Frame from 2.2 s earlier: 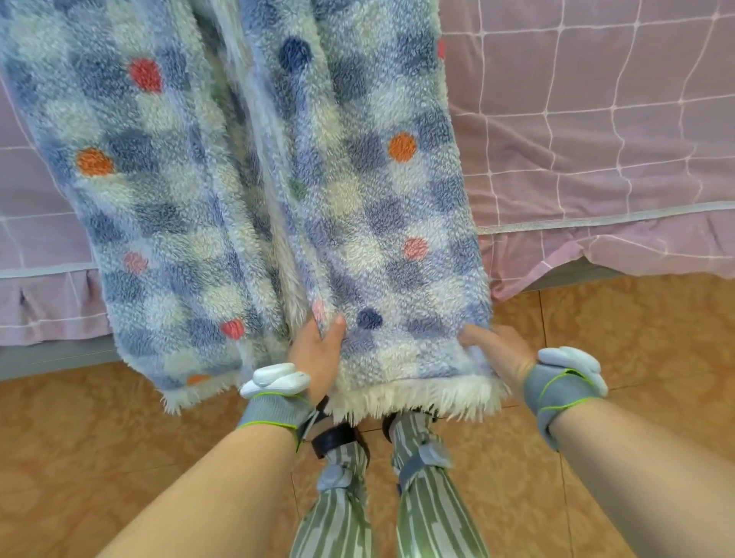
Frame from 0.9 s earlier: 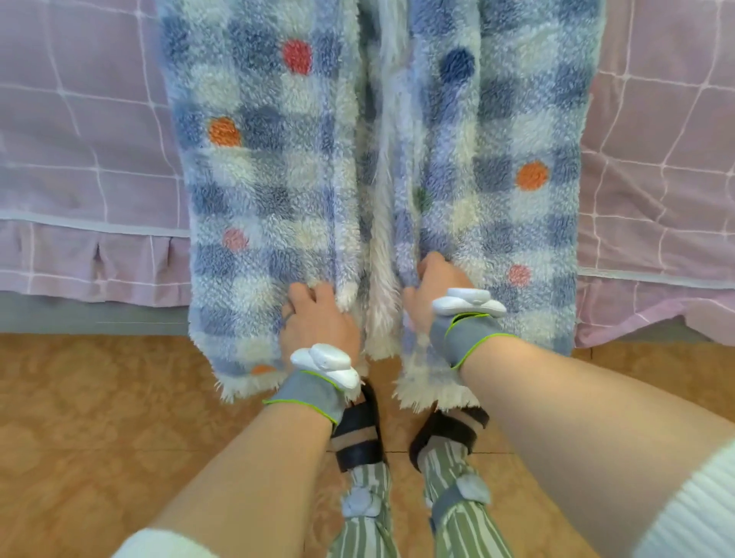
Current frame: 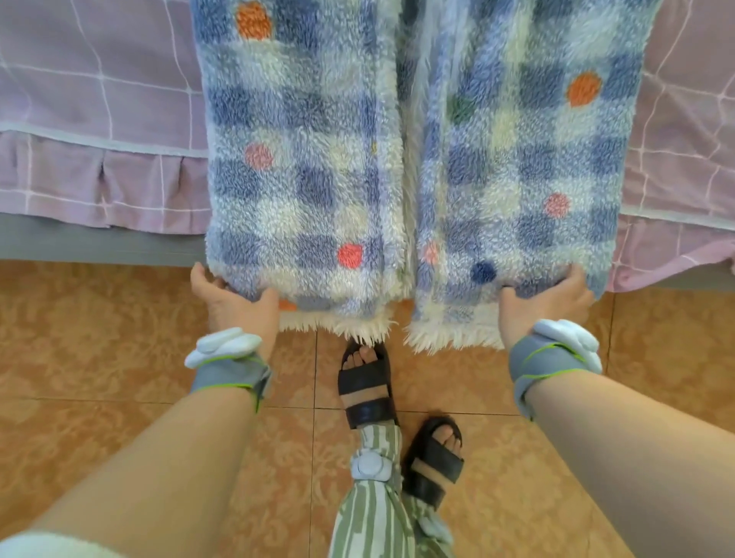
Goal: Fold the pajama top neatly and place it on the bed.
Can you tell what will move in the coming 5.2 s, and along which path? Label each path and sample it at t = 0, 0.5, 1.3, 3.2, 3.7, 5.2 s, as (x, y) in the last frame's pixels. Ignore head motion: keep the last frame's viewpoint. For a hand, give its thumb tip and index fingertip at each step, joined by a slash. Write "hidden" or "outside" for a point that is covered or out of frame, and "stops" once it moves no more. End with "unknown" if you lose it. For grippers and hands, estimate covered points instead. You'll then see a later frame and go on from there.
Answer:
blue checkered fleece pajama top with white furry hood: (411, 115) (415, 131) outside outside outside outside
left hand: (270, 290)/(200, 262) (289, 285)/(260, 271) (269, 361)/(241, 347) unknown
right hand: (507, 283)/(571, 264) (509, 282)/(596, 284) (610, 362)/(610, 360) unknown

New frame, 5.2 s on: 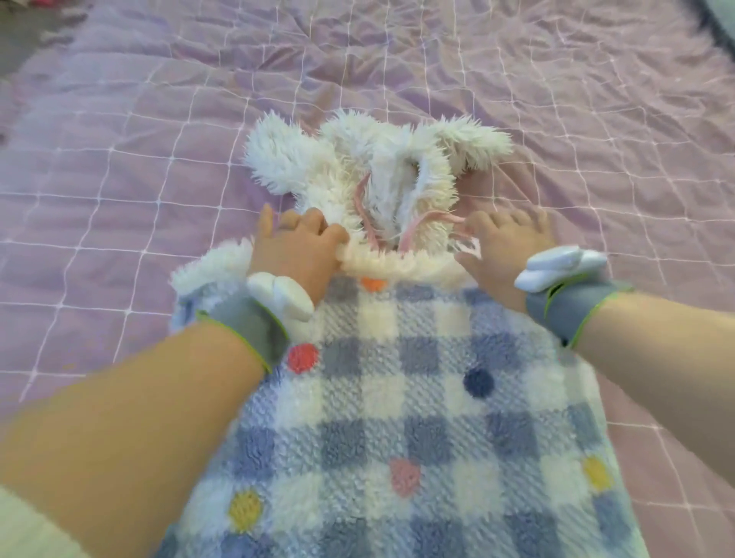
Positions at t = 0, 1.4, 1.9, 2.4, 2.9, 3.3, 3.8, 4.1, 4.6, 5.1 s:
blue checkered fleece pajama top with white furry hood: (390, 374) (378, 345) (387, 346) (402, 355) (425, 334) (414, 484) (376, 449) (375, 485) (379, 468) (382, 449)
left hand: (336, 254)/(341, 234) (374, 357)/(368, 298) (393, 246)/(371, 231) (390, 114)/(389, 101) outside (416, 196)/(364, 127) outside outside outside outside
right hand: (458, 248)/(464, 233) (407, 293)/(404, 271) (397, 243)/(396, 246) (474, 139)/(479, 136) outside (474, 229)/(491, 218) outside outside outside/(457, 515) outside

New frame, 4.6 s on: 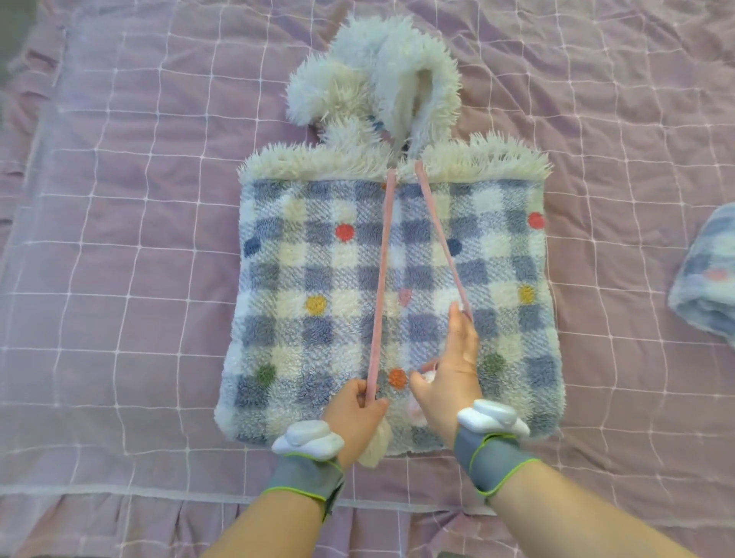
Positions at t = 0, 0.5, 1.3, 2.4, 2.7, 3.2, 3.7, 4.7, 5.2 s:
blue checkered fleece pajama top with white furry hood: (390, 282) (391, 279) (393, 272) (391, 277) (393, 280) (395, 293) (399, 294) (399, 296) (398, 300)
left hand: (386, 395)/(384, 393) (390, 399)/(384, 371) (409, 229)/(419, 194) (372, 151)/(362, 154) (358, 195)/(353, 196) (308, 268)/(340, 281) (322, 240)/(315, 216) (373, 174)/(386, 181) (345, 248)/(362, 186)
right hand: (410, 373)/(439, 300) (400, 400)/(386, 361) (428, 124)/(419, 101) (411, 250)/(414, 241) (464, 141)/(483, 154) (453, 246)/(448, 246) (439, 211)/(446, 189) (441, 181)/(442, 189) (436, 236)/(432, 166)

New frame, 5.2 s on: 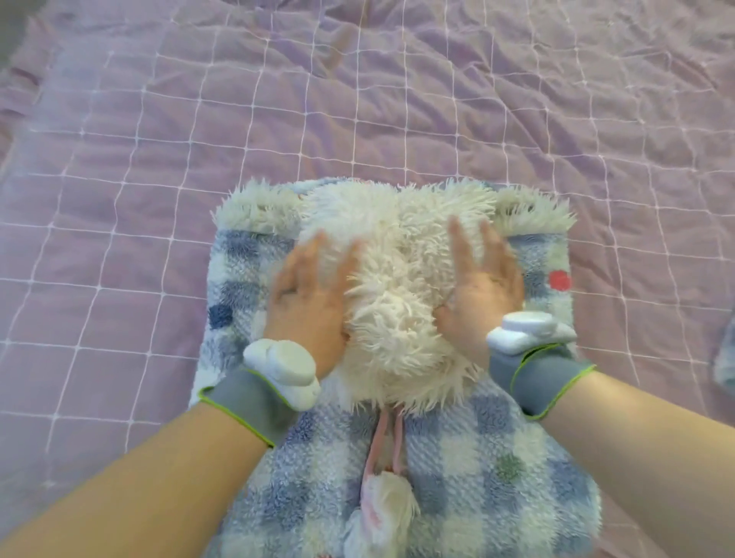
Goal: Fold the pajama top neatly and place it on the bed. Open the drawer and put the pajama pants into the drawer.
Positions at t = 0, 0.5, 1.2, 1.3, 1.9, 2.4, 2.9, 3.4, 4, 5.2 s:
blue checkered fleece pajama top with white furry hood: (396, 362) (391, 363) (390, 358) (391, 352) (370, 335) stops
folded blue checkered fleece pajama pants: (727, 357) (727, 357) (727, 357) (727, 357) (727, 357) (727, 357) (727, 357) outside outside hidden
left hand: (334, 310)/(357, 238) (369, 374)/(354, 295) (374, 432)/(377, 354) (372, 436)/(372, 360) (347, 505)/(360, 464) outside/(711, 506) outside outside (715, 342)/(648, 324) unknown
right hand: (445, 300)/(442, 218) (390, 381)/(402, 284) (395, 426)/(398, 348) (393, 425)/(400, 354) outside/(459, 518) outside/(702, 529) outside outside outside/(712, 464) unknown

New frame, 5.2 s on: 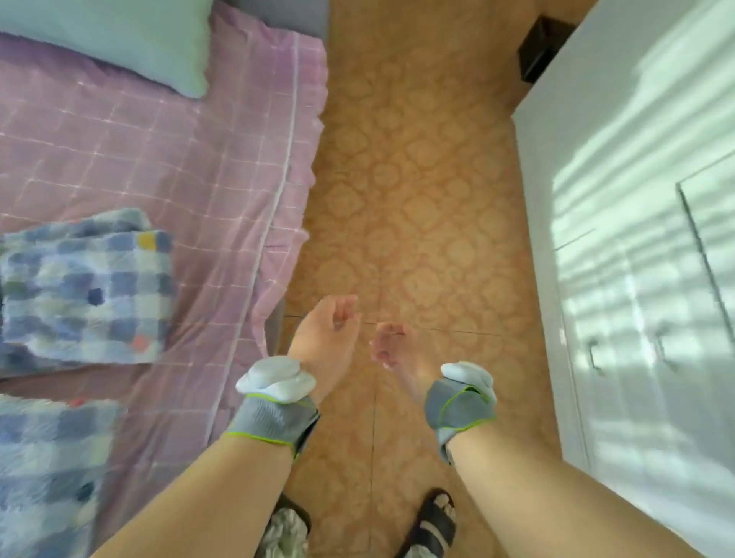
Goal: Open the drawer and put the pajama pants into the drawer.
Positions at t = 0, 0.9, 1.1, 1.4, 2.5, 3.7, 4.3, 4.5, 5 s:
white wooden drawer with metal handle: (660, 347) (660, 347) (660, 347) (649, 334) (643, 324) (604, 323) stops
left hand: (360, 312)/(363, 295) (721, 368)/(726, 365) (702, 351)/(706, 349) (659, 309)/(663, 311) (640, 316)/(634, 322) (556, 303)/(558, 306) (236, 246)/(253, 241) (139, 270)/(155, 270) outside
right hand: (394, 337)/(382, 349) (721, 387)/(711, 380) (690, 360)/(692, 355) (647, 339)/(660, 336) (652, 337)/(638, 346) (561, 326)/(561, 327) (256, 231)/(250, 229) (164, 244)/(156, 244) (48, 272)/(46, 252)

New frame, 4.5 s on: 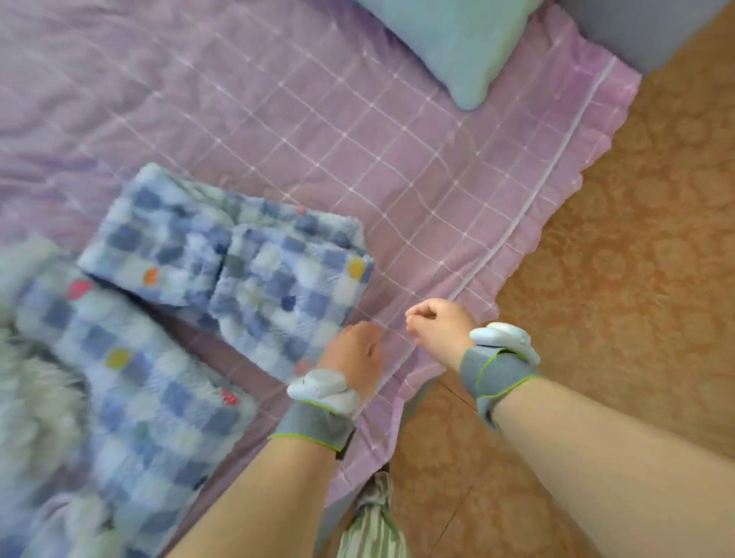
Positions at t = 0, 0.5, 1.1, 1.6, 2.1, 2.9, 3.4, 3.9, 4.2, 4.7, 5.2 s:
folded blue checkered fleece pajama pants: (235, 265) (235, 265) (251, 274) (330, 264) outside outside outside outside outside outside outside
left hand: (370, 341)/(379, 339) (226, 276)/(240, 263) (253, 226)/(269, 202) (301, 238)/(309, 221) outside outside outside outside outside outside outside
right hand: (405, 321)/(403, 326) (284, 265)/(291, 238) (280, 266)/(304, 238) (372, 263)/(371, 251) outside outside outside outside outside outside outside

